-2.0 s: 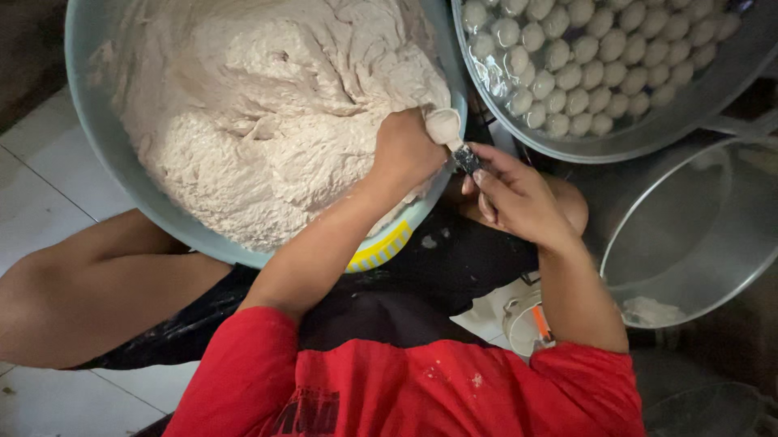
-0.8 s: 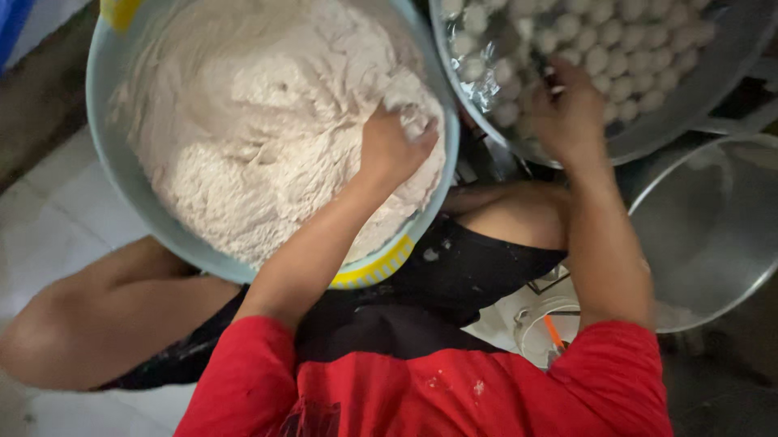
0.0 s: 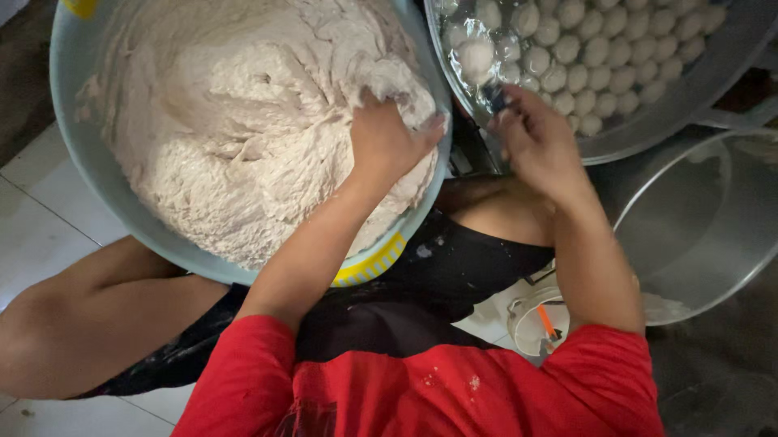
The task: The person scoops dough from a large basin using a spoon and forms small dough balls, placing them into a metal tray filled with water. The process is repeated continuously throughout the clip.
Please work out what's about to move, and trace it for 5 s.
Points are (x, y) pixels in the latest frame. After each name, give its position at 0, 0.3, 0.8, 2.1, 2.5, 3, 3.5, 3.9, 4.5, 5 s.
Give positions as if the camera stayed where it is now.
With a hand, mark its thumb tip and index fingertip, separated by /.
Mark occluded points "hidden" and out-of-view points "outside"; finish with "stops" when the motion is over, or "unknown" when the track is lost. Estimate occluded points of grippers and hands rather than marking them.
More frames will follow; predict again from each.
white scoop spoon with black handle: (489, 85) (507, 74) (452, 118) (506, 58) (527, 39) (447, 122) (500, 66) (448, 120) (496, 67) (438, 132)
left hand: (440, 126)/(405, 100) (433, 112)/(411, 102) (437, 121)/(417, 109) (346, 34)/(318, 23) (411, 87)/(401, 81) (435, 112)/(429, 96) (438, 108)/(415, 91) (432, 108)/(421, 97) (438, 113)/(410, 96) (431, 121)/(421, 105)
right hand: (507, 117)/(504, 91) (521, 109)/(520, 82) (481, 151)/(470, 123) (517, 90)/(520, 55) (528, 70)/(545, 35) (467, 151)/(468, 112) (514, 95)/(514, 50) (465, 149)/(464, 108) (505, 90)/(512, 56) (458, 161)/(452, 122)

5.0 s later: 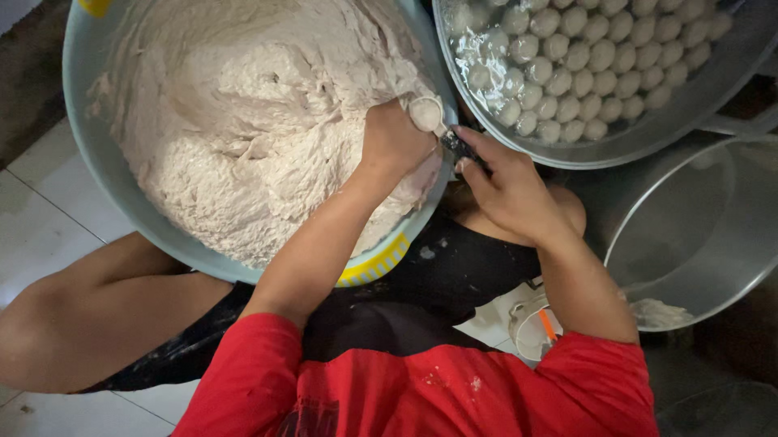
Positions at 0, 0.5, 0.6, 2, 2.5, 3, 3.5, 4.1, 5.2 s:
white scoop spoon with black handle: (444, 134) (513, 52) (512, 39) (516, 62) (453, 126) (512, 53) (447, 132) (512, 45) (528, 77)
left hand: (436, 123)/(427, 107) (409, 125)/(360, 110) (416, 129)/(381, 100) (446, 109)/(428, 98) (442, 116)/(430, 97) (440, 109)/(424, 99) (435, 117)/(424, 96) (440, 130)/(421, 126) (444, 125)/(423, 112)
right hand: (463, 162)/(458, 124) (517, 81)/(524, 41) (520, 74)/(529, 34) (528, 95)/(535, 63) (479, 156)/(465, 123) (521, 76)/(527, 39) (469, 162)/(463, 129) (518, 79)/(530, 43) (536, 103)/(543, 65)

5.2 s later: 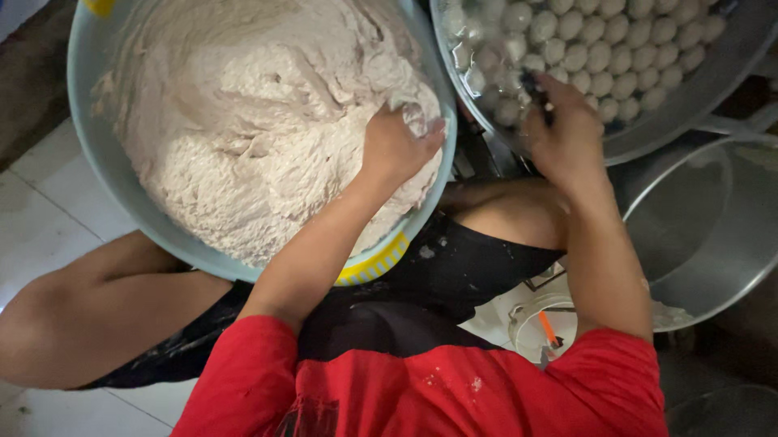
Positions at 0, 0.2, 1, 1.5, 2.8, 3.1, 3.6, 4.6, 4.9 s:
white scoop spoon with black handle: (525, 79) (471, 118) (547, 73) (501, 116) (465, 138) (463, 147) (519, 105) (537, 73) (567, 73)
left hand: (443, 126)/(422, 113) (440, 118)/(422, 97) (428, 70)/(385, 39) (444, 123)/(427, 109) (445, 128)/(433, 112) (439, 140)/(424, 119) (444, 127)/(431, 109) (437, 144)/(406, 126) (445, 132)/(427, 119)
right hand: (533, 104)/(540, 67) (494, 155)/(494, 122) (549, 106)/(564, 69) (508, 148)/(513, 121) (480, 168)/(480, 130) (485, 174)/(479, 144) (527, 144)/(528, 120) (543, 107)/(558, 77) (569, 103)/(579, 81)

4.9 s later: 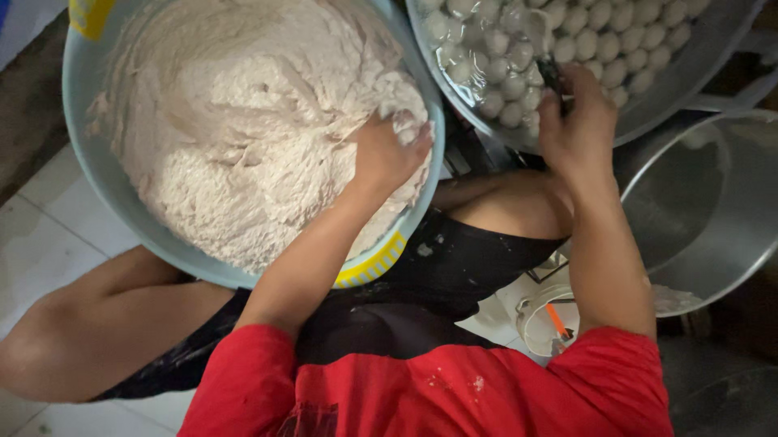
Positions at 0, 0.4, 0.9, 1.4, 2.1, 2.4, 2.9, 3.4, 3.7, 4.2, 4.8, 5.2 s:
white scoop spoon with black handle: (546, 61) (439, 137) (514, 82) (441, 142) (499, 113) (444, 142) (542, 83) (563, 69) (460, 134) (469, 126) (456, 127) (464, 120)
left hand: (431, 128)/(412, 117) (427, 127)/(414, 111) (432, 123)/(406, 105) (430, 131)/(421, 121) (433, 123)/(415, 112) (437, 131)/(425, 120) (407, 67)/(371, 37) (426, 119)/(416, 111) (438, 131)/(421, 113) (430, 131)/(407, 113) (434, 123)/(416, 107) (422, 133)/(398, 116)
right hand: (550, 91)/(559, 68) (464, 161)/(461, 132) (528, 103)/(528, 71) (460, 169)/(457, 137) (507, 139)/(514, 108) (461, 170)/(459, 134) (548, 106)/(554, 73) (557, 99)/(565, 77) (479, 168)/(478, 138) (489, 154)/(481, 127) (474, 160)/(472, 126) (487, 150)/(477, 117)

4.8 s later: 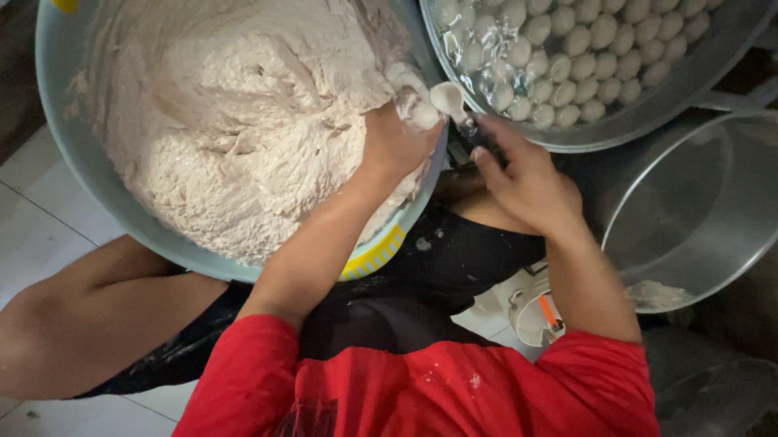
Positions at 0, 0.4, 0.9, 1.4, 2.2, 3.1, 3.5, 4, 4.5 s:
white scoop spoon with black handle: (463, 120) (472, 112) (485, 104) (436, 117) outside (444, 98) (510, 35) (435, 110) (502, 44)
left hand: (439, 115)/(421, 98) (426, 124)/(401, 105) (431, 113)/(411, 97) (396, 117)/(364, 95) (414, 123)/(396, 97) (414, 102)/(389, 82) (419, 93)/(405, 79) (419, 106)/(400, 89) (414, 99)/(389, 70)
right hand: (481, 156)/(480, 119) (494, 145)/(485, 110) (498, 139)/(497, 109) (463, 142)/(447, 119) (512, 36)/(532, 4) (472, 130)/(457, 107) (520, 68)/(525, 41) (465, 142)/(452, 117) (520, 94)/(519, 66)

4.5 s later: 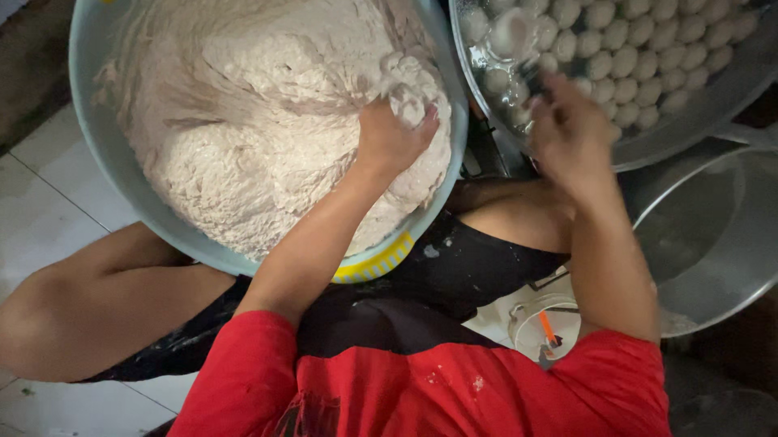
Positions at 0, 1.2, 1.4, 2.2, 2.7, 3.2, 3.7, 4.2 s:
white scoop spoon with black handle: (525, 63) (520, 55) (465, 123) (545, 49) (476, 96) (340, 189) (559, 64) (552, 86)
left hand: (433, 110)/(411, 80) (434, 111)/(415, 80) (440, 117)/(424, 81) (432, 126)/(407, 114) (400, 120)/(390, 118) (343, 102)/(314, 84) outside (439, 117)/(429, 107)
right hand: (540, 113)/(540, 85) (529, 104)/(532, 78) (483, 159)/(479, 125) (549, 75)/(559, 38) (491, 277)/(451, 247) (536, 240)/(498, 184) (570, 99)/(573, 66) (560, 123)/(557, 104)

